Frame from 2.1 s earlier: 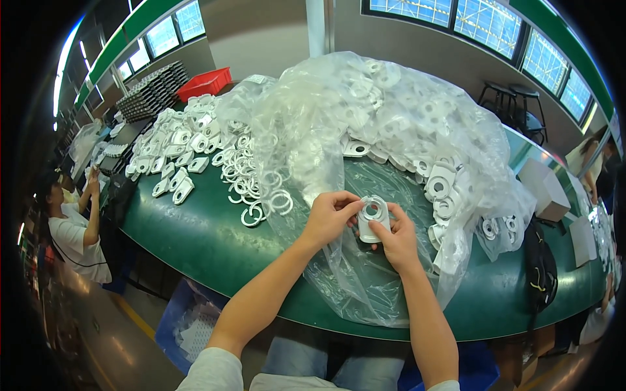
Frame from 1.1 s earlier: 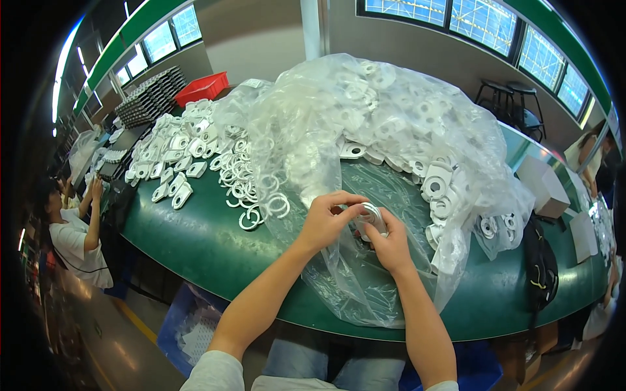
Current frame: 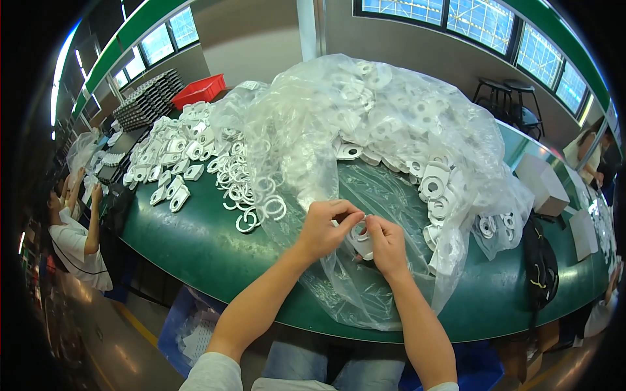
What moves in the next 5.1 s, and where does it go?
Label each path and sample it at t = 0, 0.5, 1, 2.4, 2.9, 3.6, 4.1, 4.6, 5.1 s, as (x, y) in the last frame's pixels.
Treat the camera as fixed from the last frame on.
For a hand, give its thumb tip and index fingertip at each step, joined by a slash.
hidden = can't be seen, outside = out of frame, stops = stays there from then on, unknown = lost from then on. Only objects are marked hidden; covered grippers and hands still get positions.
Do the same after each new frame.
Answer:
white plastic housing with round hole: (361, 240) (353, 216) (191, 199) stops
white plastic housing with round hole: hidden hidden hidden (434, 183) (404, 167) (366, 186) (362, 218) stops
white plastic ring: hidden hidden hidden (471, 233) (405, 186) (336, 193) (317, 209) (326, 214) (329, 212)
left hand: (357, 218)/(358, 215) (326, 208)/(333, 199) (203, 217)/(192, 208) (469, 222)/(476, 217) (415, 181)/(411, 181) (348, 184)/(355, 182) (322, 205)/(329, 203) (328, 210)/(335, 203) (323, 202)/(329, 199)
right hand: (368, 218)/(361, 233) (387, 208)/(366, 223) (381, 207)/(363, 222) (348, 212)/(342, 222) (361, 218)/(358, 215) (387, 201)/(366, 205) (369, 220)/(364, 209) (367, 223)/(369, 204) (368, 223)/(371, 205)

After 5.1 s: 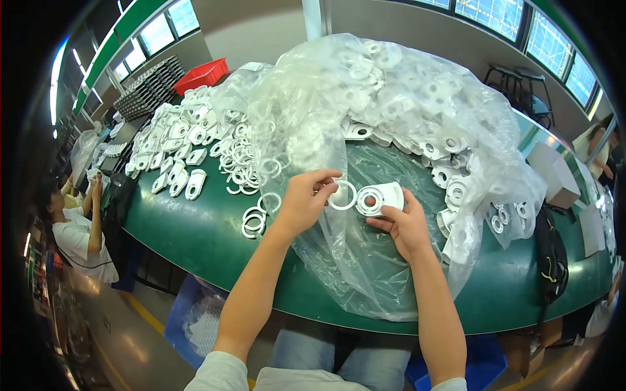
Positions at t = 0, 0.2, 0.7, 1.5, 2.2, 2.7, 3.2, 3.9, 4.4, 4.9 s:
white plastic ring: (341, 195) (349, 194) (363, 201) (371, 200) (370, 199) (356, 197) (360, 200) (372, 192) (378, 203) (380, 201)
left hand: (336, 184)/(341, 181) (343, 185)/(346, 182) (355, 194)/(356, 186) (363, 202)/(362, 192) (362, 196)/(366, 183) (359, 197)/(363, 190) (359, 198)/(360, 194) (362, 200)/(365, 187) (368, 206)/(371, 198) (365, 200)/(368, 199)
right hand: (383, 206)/(386, 187) (382, 208)/(385, 187) (378, 214)/(382, 186) (385, 201)/(391, 184) (384, 202)/(388, 188) (378, 205)/(375, 197) (376, 206)/(374, 205) (373, 208)/(370, 202) (365, 215)/(361, 208) (367, 210)/(361, 210)

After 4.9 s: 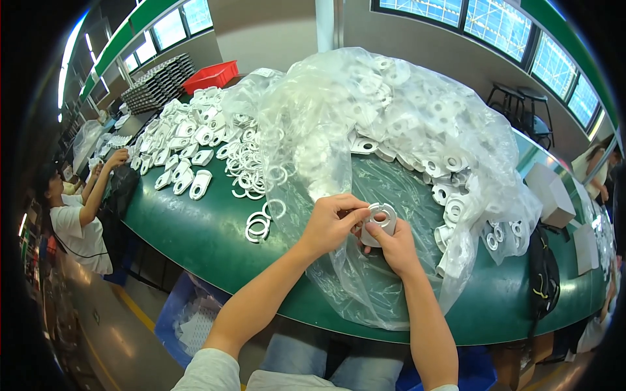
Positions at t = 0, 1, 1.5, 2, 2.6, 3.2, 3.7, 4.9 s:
white plastic housing with round hole: (379, 224) (372, 221) (368, 223) (208, 189) (201, 185) stops
white plastic housing with round hole: hidden hidden hidden hidden hidden (413, 189) (375, 198) (391, 214)
left hand: (367, 213)/(370, 212) (363, 209)/(370, 205) (368, 217)/(371, 203) (201, 184)/(204, 186) (331, 175)/(337, 166) (407, 197)/(401, 190) (485, 237)/(490, 232) (367, 234)/(390, 213)
right hand: (368, 223)/(362, 222) (383, 215)/(368, 209) (385, 211)/(370, 212) (393, 207)/(372, 216) (395, 207)/(379, 213) (386, 210)/(398, 189) (375, 203)/(373, 193) (396, 209)/(392, 200)

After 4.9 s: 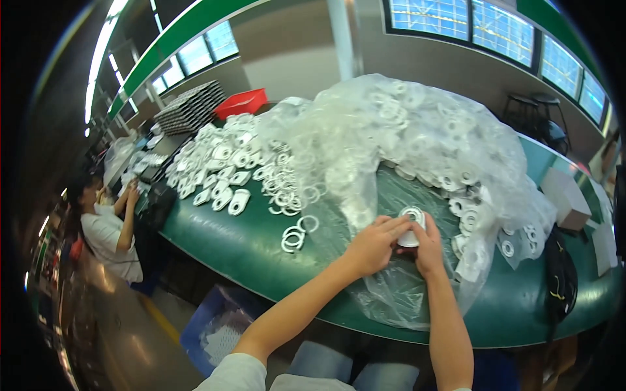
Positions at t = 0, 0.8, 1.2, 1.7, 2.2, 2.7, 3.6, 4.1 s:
white plastic housing with round hole: (411, 227) (410, 226) (406, 227) (407, 226) (410, 225) (410, 226) (408, 232) (402, 242)
white plastic ring: (292, 236) (282, 222) (307, 194) (409, 199) (410, 213) (410, 215) (408, 222) (402, 233)
left hand: (390, 245)/(409, 225) (285, 222)/(289, 217) (318, 188)/(318, 186) (395, 200)/(397, 201) (398, 212)/(399, 215) (398, 209)/(398, 207) (404, 214)/(407, 212) (403, 218)/(400, 219)
right hand: (415, 222)/(412, 215) (415, 222)/(408, 216) (412, 222)/(405, 214) (412, 221)/(404, 213) (425, 215)/(405, 213) (410, 225)/(407, 214) (421, 216)/(405, 220) (412, 221)/(402, 236)

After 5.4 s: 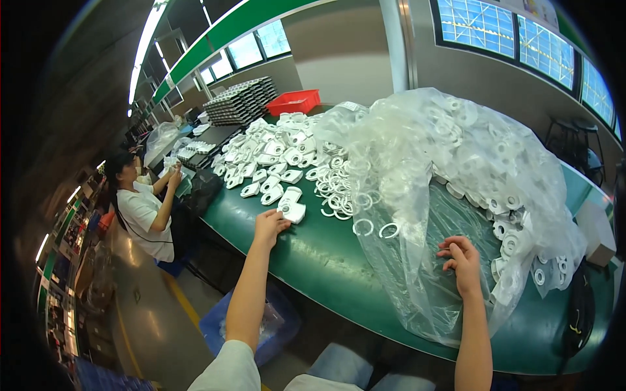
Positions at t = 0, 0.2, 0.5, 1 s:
white plastic housing with round hole: (272, 195) (272, 195) (261, 184) hidden
white plastic housing with round hole: (291, 195) (291, 195) (281, 180) hidden
white plastic housing with round hole: (292, 211) (291, 201) (285, 187) hidden
left hand: (284, 211)/(284, 210) (294, 212)/(286, 197) (294, 193)/(289, 178) (269, 173)/(257, 163)
right hand: (453, 244)/(447, 241) (453, 246)/(448, 243) (457, 253)/(453, 251) (461, 252)/(458, 251)

